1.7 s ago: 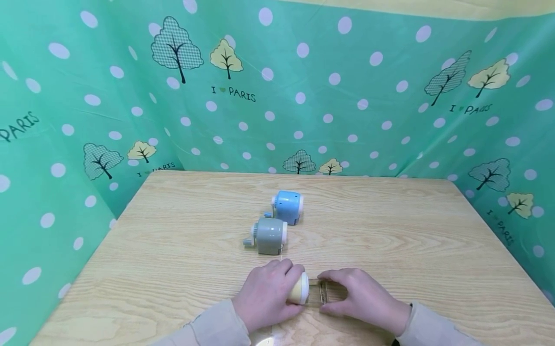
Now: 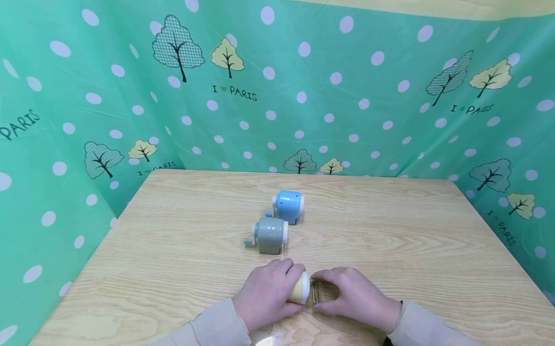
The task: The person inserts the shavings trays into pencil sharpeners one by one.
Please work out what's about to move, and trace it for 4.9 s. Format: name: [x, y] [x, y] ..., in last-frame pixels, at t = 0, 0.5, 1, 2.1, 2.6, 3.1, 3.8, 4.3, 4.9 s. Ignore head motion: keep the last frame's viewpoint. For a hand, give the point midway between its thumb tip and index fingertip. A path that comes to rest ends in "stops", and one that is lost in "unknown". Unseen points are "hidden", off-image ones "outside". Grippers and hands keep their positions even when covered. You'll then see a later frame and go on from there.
right hand: [308, 296] [307, 296] [306, 296] [303, 297] [300, 297] [299, 298] [296, 300] stops

